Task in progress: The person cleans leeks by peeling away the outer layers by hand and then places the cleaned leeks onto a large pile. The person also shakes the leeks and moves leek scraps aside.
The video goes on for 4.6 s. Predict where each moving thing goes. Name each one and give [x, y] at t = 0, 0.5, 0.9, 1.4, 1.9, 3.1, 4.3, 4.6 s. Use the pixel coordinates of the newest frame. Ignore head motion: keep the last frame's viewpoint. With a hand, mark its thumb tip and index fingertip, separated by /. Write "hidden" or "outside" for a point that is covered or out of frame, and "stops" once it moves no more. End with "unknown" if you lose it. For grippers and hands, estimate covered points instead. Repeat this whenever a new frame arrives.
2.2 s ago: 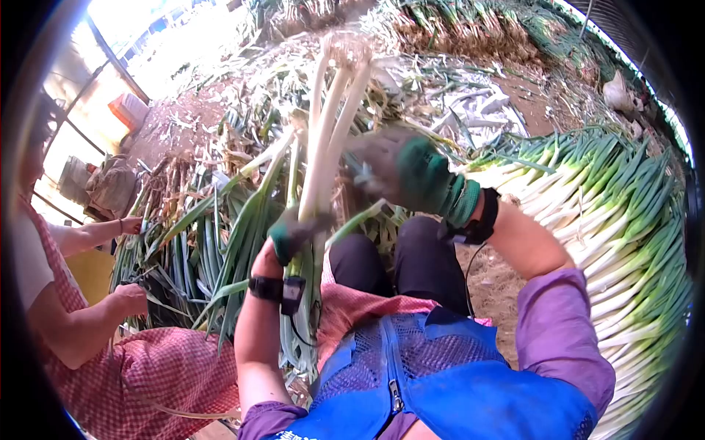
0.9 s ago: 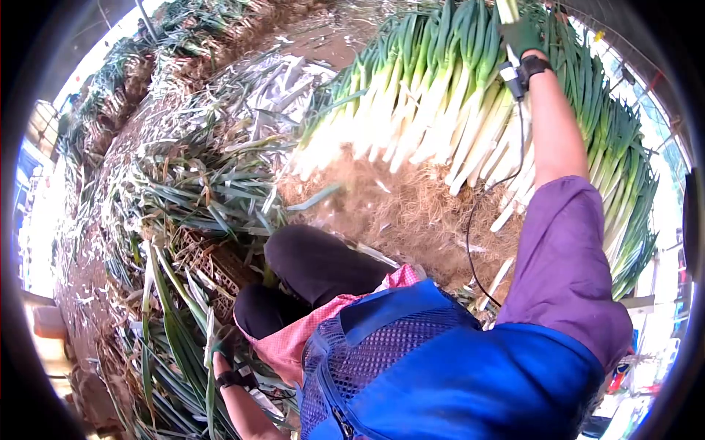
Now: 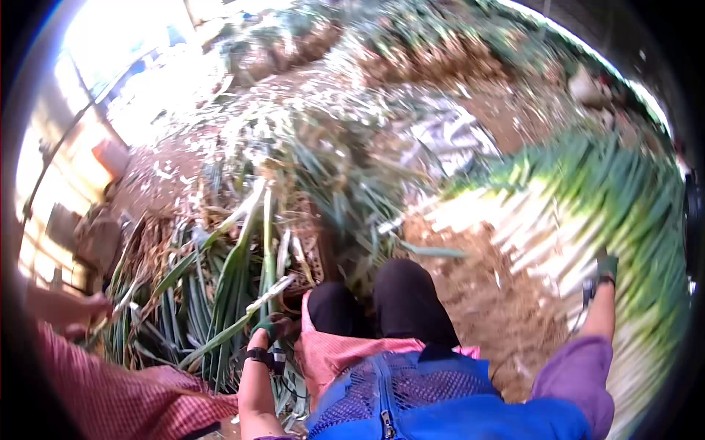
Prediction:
bunch of leeks: [249, 251] [249, 251] [249, 251] [252, 250] [262, 253] [274, 279] [258, 271] [280, 278]
left hand: [289, 325]/[288, 321] [280, 314]/[278, 312] [267, 291]/[262, 287] [240, 248]/[234, 241] [265, 257]/[259, 252] [266, 295]/[272, 278] [276, 299]/[263, 264] [299, 322]/[295, 274]
right hand: [604, 239]/[609, 250] [451, 219]/[448, 190] [254, 119]/[245, 107] [355, 270]/[352, 260] [344, 270]/[343, 263] [267, 239]/[260, 238] [288, 223]/[319, 169] [296, 174]/[298, 143]

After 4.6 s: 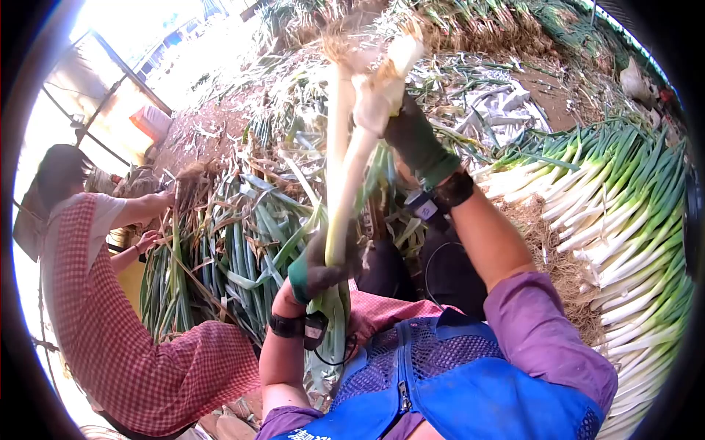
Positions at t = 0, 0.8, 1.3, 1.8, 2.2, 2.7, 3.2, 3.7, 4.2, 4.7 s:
bunch of leeks: [337, 225] [305, 265] [229, 233] [218, 210] [428, 204] [644, 167] hidden hidden hidden hidden
single leek: hidden hidden hidden hidden [316, 225] [316, 225] [316, 225] [316, 225] [316, 225] [320, 208]
leek outer layer with leaf: [399, 66] [525, 98] [494, 221] hidden hidden hidden hidden hidden hidden hidden
left hand: [356, 270]/[355, 221] [318, 286]/[314, 265] [234, 215]/[237, 202] [234, 198]/[238, 181] [409, 248]/[400, 237] [401, 166]/[393, 120] [385, 174]/[377, 155] [369, 212]/[363, 195] [321, 234]/[315, 225] [330, 250]/[330, 249]
right hand: [366, 117]/[367, 88] [540, 80]/[539, 74] [502, 218]/[503, 210] [324, 185]/[299, 165] [407, 220]/[399, 211] [646, 179]/[647, 162] unknown

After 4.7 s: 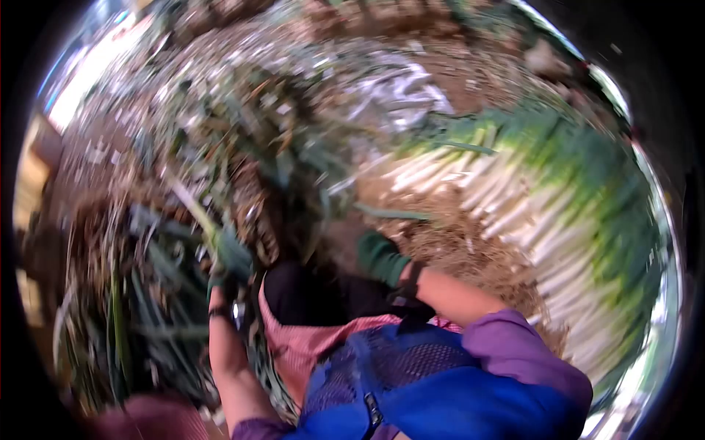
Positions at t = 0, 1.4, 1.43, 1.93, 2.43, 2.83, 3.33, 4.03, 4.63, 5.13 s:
single leek: [215, 236] [269, 297] [271, 298] [251, 306] [281, 319] [243, 323] [302, 282] [287, 292] [254, 305] [444, 280]
white leek skin scrap: hidden hidden hidden hidden [346, 119] [415, 106] [303, 169] [306, 208] hidden hidden
left hand: [236, 278]/[236, 277] [277, 332]/[264, 294] [282, 332]/[267, 294] [260, 307]/[257, 287] [272, 306]/[276, 290] [246, 319]/[253, 315] [288, 306]/[282, 278] [280, 302]/[286, 289] [250, 329]/[252, 319] [302, 319]/[295, 289]
right hand: [338, 255]/[331, 234] [297, 214]/[291, 208] [291, 215]/[285, 214] [306, 182]/[303, 150] [354, 116]/[349, 118] [418, 114]/[412, 113] [318, 200]/[315, 195] [318, 236]/[314, 232] [217, 154]/[195, 124] [421, 226]/[424, 222]

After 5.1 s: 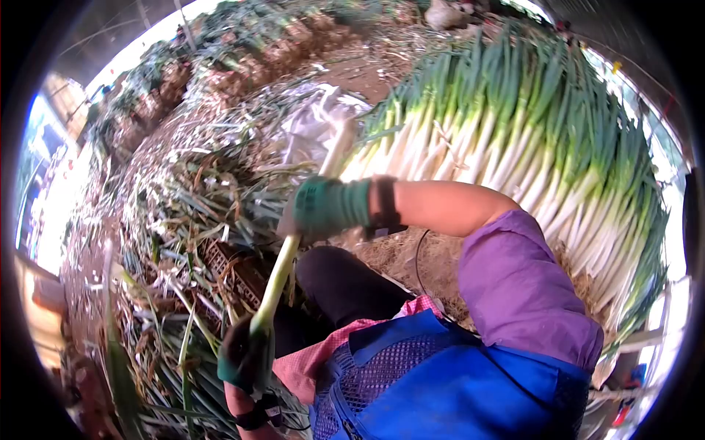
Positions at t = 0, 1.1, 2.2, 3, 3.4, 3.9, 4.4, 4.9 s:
single leek: [282, 269] [555, 171] hidden hidden hidden hidden hidden hidden
bunch of leeks: hidden hidden [186, 316] [213, 315] [215, 331] [220, 330] [208, 326] [203, 338]
left hand: [255, 339]/[244, 319] [226, 322]/[219, 312] [191, 320]/[174, 319] [217, 309]/[208, 314] [228, 333]/[218, 325] [228, 343]/[230, 335] [199, 327]/[198, 317] [221, 339]/[200, 324]
right hand: [303, 232]/[305, 229] [543, 175]/[553, 184] [269, 285]/[264, 277] [263, 284]/[262, 279] [262, 288]/[260, 281] [212, 295]/[209, 293] [203, 305]/[205, 305] [184, 316]/[184, 310]

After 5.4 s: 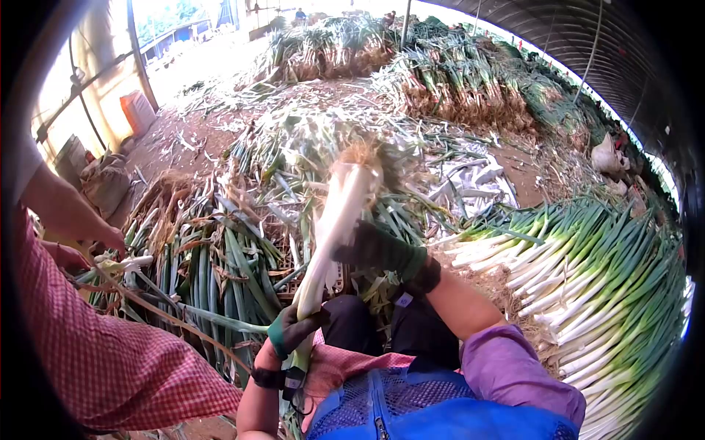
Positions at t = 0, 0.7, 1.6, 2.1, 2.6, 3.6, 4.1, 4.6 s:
bunch of leeks: [308, 302] [310, 309] [317, 331] [314, 315] [324, 328] [313, 322] [299, 268] [288, 270]
pale leek peel strips: hidden hidden [445, 202] [395, 267] [445, 172] [460, 225] hidden hidden
left hand: [320, 319]/[323, 311] [320, 325]/[324, 314] [323, 344]/[322, 335] [321, 327]/[331, 326] [320, 344]/[326, 345] [320, 332]/[325, 336] [304, 291]/[315, 293] [338, 291]/[340, 288]
right hand: [338, 246]/[335, 228] [343, 246]/[340, 239] [471, 162]/[465, 167] [377, 233]/[373, 221] [444, 178]/[441, 181] [471, 178]/[467, 178] [338, 341]/[334, 333] [340, 322]/[338, 307]

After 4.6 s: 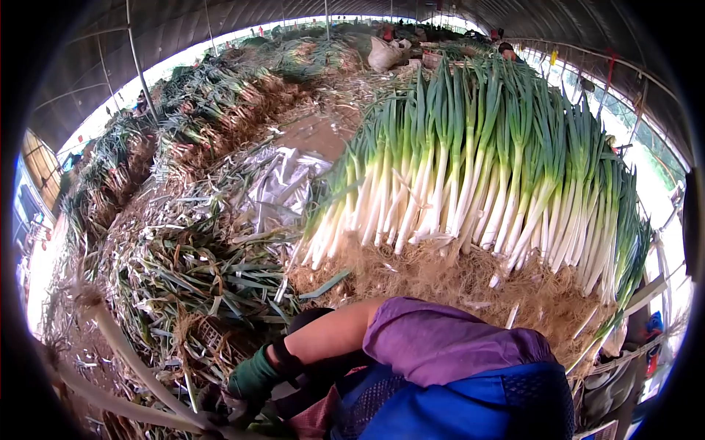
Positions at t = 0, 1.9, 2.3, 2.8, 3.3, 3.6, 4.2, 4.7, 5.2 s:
bunch of leeks: [193, 420] [198, 421] [206, 424] [193, 427] outside [164, 438] [206, 431] [225, 419] [235, 405]
leek outer layer with leaf: hidden hidden hidden [234, 389] [224, 331] [208, 403] [120, 279] hidden hidden
left hand: [231, 402]/[236, 395] [166, 404]/[162, 389] [168, 399]/[168, 388] [164, 404]/[167, 393] outside/[148, 434] [133, 415]/[153, 410] [185, 416]/[203, 414] [215, 401]/[227, 399] [215, 388]/[206, 370]
right hand: [256, 420]/[246, 411] [224, 431]/[210, 427] [223, 425]/[214, 424] [196, 370]/[196, 374] [205, 290]/[204, 286] [224, 404]/[212, 411] [129, 289]/[116, 271] [156, 256]/[156, 262] [179, 317]/[169, 319]

